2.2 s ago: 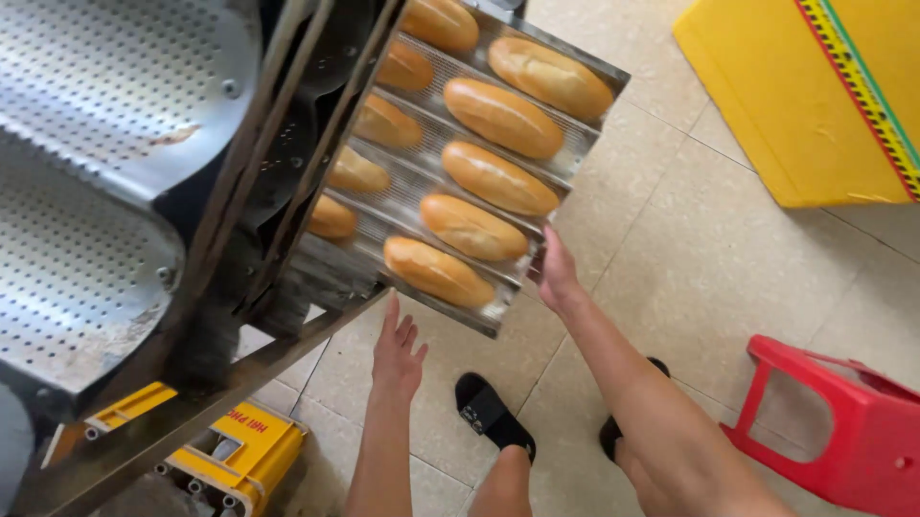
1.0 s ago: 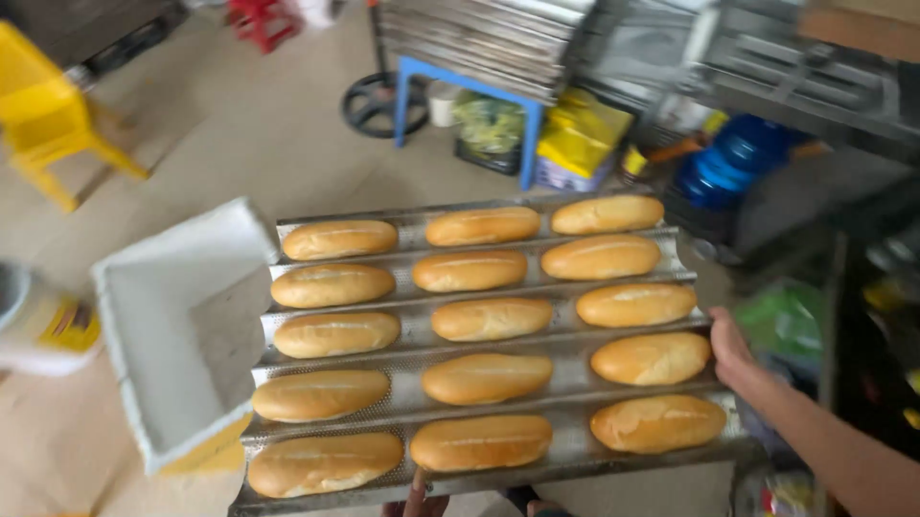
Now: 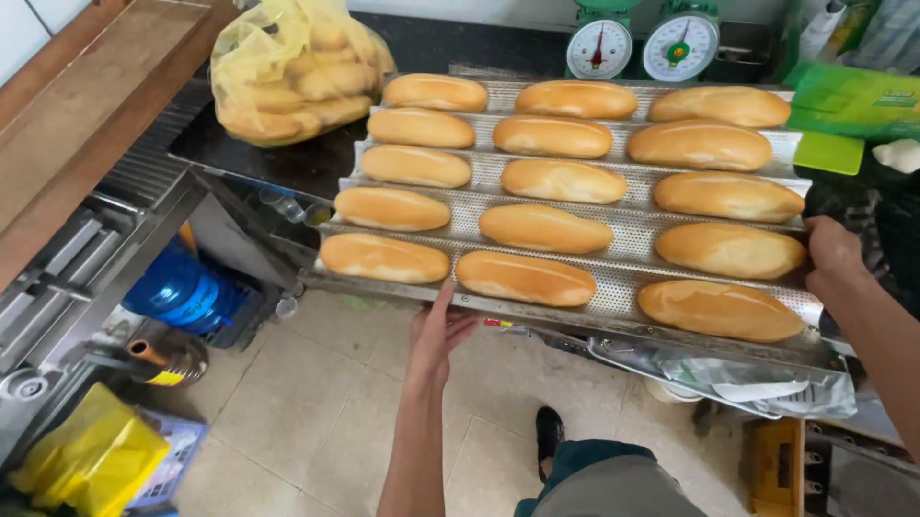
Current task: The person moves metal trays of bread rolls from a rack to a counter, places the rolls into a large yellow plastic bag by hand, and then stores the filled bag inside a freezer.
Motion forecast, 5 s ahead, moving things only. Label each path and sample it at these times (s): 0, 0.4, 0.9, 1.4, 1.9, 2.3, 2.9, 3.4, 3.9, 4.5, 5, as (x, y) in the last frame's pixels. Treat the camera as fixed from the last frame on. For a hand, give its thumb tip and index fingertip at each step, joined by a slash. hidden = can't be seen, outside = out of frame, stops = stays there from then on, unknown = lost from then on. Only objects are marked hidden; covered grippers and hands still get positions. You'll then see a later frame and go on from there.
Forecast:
perforated metal baking tray: (568, 208) (585, 193) (601, 184) (578, 201) stops
yellow plastic bag of rolls: (299, 72) (299, 72) (299, 72) (299, 72) (299, 72) (250, 48) (257, 69) (237, 39) (228, 56) (263, 60) (257, 69)
golden bread roll: (436, 93) (436, 93) (436, 93) (436, 93) (433, 35) (422, 43) (396, 21) outside hidden hidden hidden
golden bread roll: (420, 128) (420, 128) (420, 128) (420, 128) (406, 48) (400, 55) (371, 38) outside hidden hidden hidden
golden bread roll: (415, 167) (415, 167) (415, 167) (415, 167) (415, 167) (415, 167) (415, 167) (415, 167) (415, 167) (434, 123) (392, 158)
golden bread roll: (392, 208) (392, 208) (392, 208) (392, 208) (392, 208) (392, 208) (392, 208) (392, 208) (392, 208) (392, 208) (371, 121)
left hand: (443, 286)/(455, 294) (454, 226)/(465, 247) (473, 224)/(473, 256) (396, 174)/(399, 197) (274, 62)/(221, 7) outside (154, 18)/(185, 40) outside outside (146, 4)/outside (126, 5)/(155, 3)
right hand: (802, 217)/(792, 220) (807, 213)/(802, 217) (639, 132)/(651, 120) (493, 101)/(511, 75) (485, 105)/(503, 78) (479, 116)/(496, 90) (463, 106)/(470, 73) (264, 61)/(240, 23) unknown

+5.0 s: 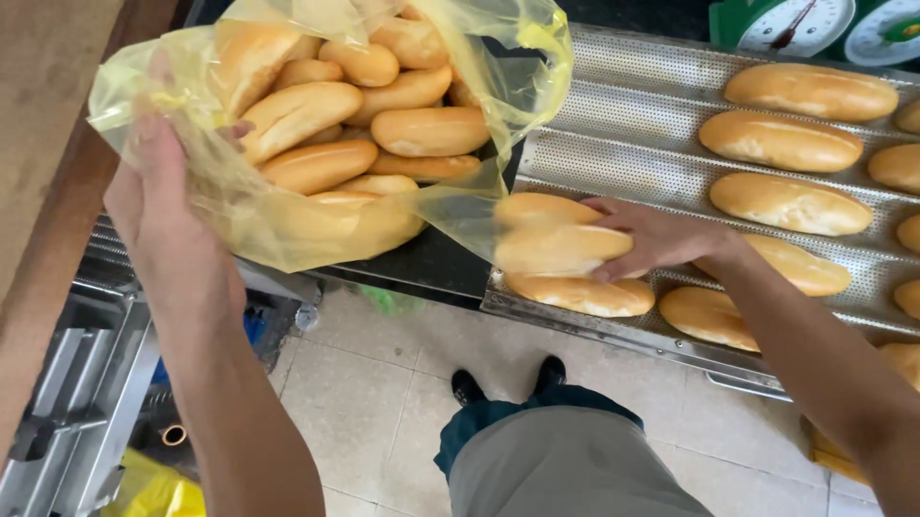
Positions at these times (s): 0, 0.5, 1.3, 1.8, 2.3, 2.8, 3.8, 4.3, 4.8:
yellow plastic bag of rolls: (338, 136) (328, 133) (312, 107) (332, 111) (314, 120) (300, 127) (308, 111) (326, 123) (343, 134)
golden bread roll: (561, 248) (374, 115) (362, 99) stops
golden bread roll: (546, 211) (332, 62) hidden hidden hidden hidden hidden hidden hidden
golden bread roll: (579, 293) (579, 293) (545, 280) (756, 262) (665, 232) (500, 301) hidden hidden hidden
golden bread roll: (793, 267) (793, 267) (793, 267) (793, 267) (675, 275) (533, 266) hidden hidden hidden
golden bread roll: (789, 203) (789, 203) (789, 203) (789, 203) (789, 203) (789, 203) (789, 203) (760, 198) (740, 169)
golden bread roll: (779, 141) (779, 141) (779, 141) (779, 141) (779, 141) (779, 141) (779, 141) (779, 141) (744, 130)
left hand: (134, 132)/(175, 92) (131, 111)/(210, 78) (119, 136)/(170, 61) (128, 143)/(185, 78) (85, 124)/(121, 58) (73, 113)/(147, 60) outside unknown
right hand: (607, 282)/(585, 231) (439, 145)/(435, 60) (554, 311)/(584, 262) (760, 301)/(782, 250) (678, 280)/(681, 223) (521, 330)/(526, 279) (394, 47)/outside (764, 243)/(796, 184) (756, 206)/(771, 153)

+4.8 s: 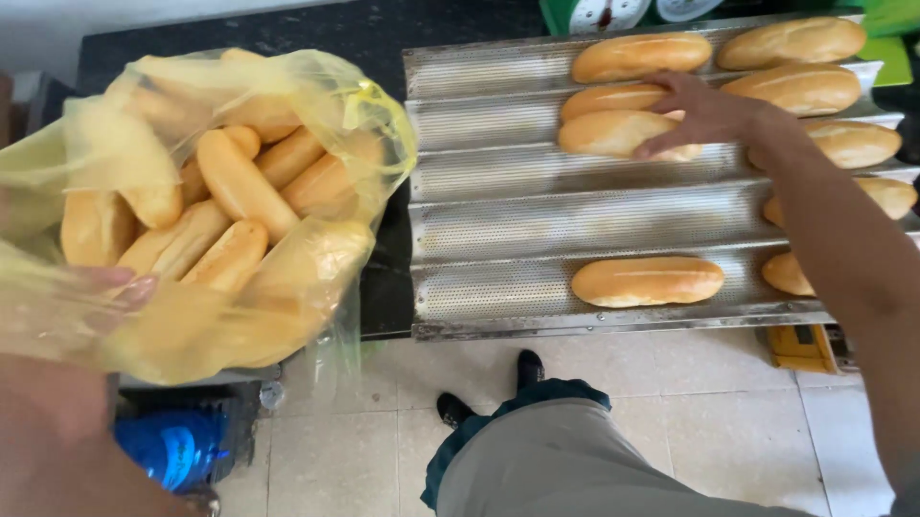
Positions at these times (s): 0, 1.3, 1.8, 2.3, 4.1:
yellow plastic bag of rolls: (216, 223) hidden hidden hidden (164, 211)
golden bread roll: (625, 135) (201, 261) (201, 261) (201, 261) hidden
golden bread roll: (615, 99) (167, 209) (167, 209) (167, 209) hidden
golden bread roll: (641, 56) (629, 70) (634, 58) (639, 257) hidden
golden bread roll: (647, 281) (647, 281) (647, 281) (624, 287) hidden
right hand: (649, 165)/(649, 112) (636, 110)/(664, 37) (642, 104)/(675, 44) (671, 278)/(652, 231) (440, 14)/(444, 7)

